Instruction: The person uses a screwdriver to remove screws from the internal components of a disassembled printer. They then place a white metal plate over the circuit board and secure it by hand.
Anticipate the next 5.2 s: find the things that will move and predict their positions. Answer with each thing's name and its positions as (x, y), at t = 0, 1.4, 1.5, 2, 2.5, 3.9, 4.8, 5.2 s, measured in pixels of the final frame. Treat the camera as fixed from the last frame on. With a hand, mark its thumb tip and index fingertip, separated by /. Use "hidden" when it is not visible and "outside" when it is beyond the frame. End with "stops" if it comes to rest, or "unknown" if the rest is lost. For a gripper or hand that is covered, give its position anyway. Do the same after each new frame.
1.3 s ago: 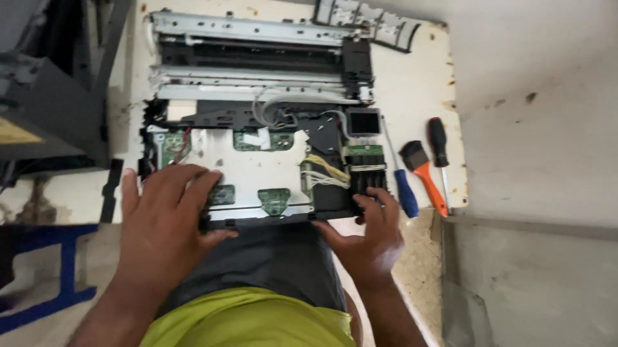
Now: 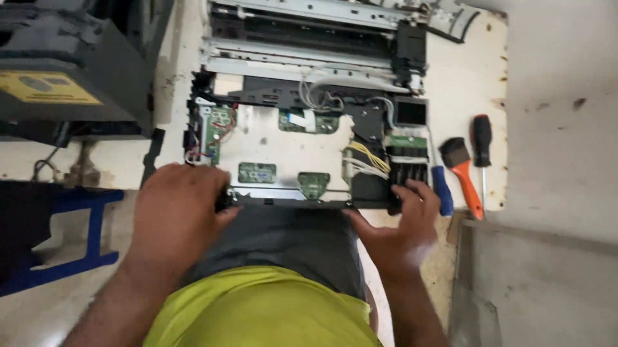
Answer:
disassembled printer chassis: (309, 101) (310, 104) (311, 104) (311, 105) (307, 102) (307, 97) (308, 88) (308, 88)
left hand: (235, 214)/(224, 193) (247, 213)/(222, 174) (250, 213)/(223, 172) (220, 227)/(200, 173) (199, 217)/(199, 191) unknown
right hand: (345, 205)/(395, 189) (321, 209)/(386, 182) (323, 208)/(386, 182) (334, 222)/(405, 185) (337, 213)/(392, 180) (393, 210)/(491, 177) (396, 227)/(435, 176) (318, 252)/(330, 174)

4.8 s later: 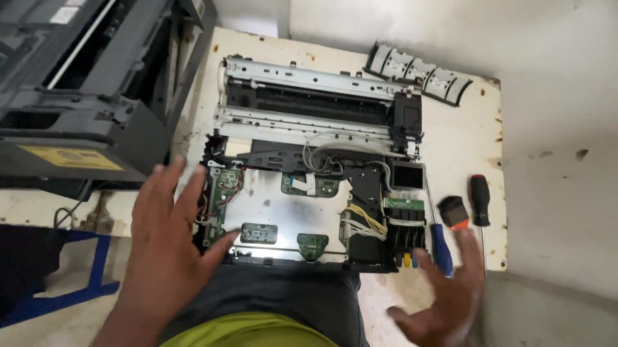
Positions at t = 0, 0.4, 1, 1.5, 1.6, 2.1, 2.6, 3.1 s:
left hand: (233, 234)/(210, 175) (249, 233)/(203, 157) (246, 240)/(219, 175) (253, 237)/(241, 179) (260, 232)/(253, 175) (272, 231)/(261, 163) (215, 245)/(210, 212) (195, 220)/(194, 201)
right hand: (394, 302)/(432, 250) (316, 322)/(332, 243) (312, 310)/(331, 237) (312, 277)/(352, 186) (309, 271)/(341, 183) (308, 269)/(335, 189) (293, 292)/(311, 219) (388, 292)/(417, 244)

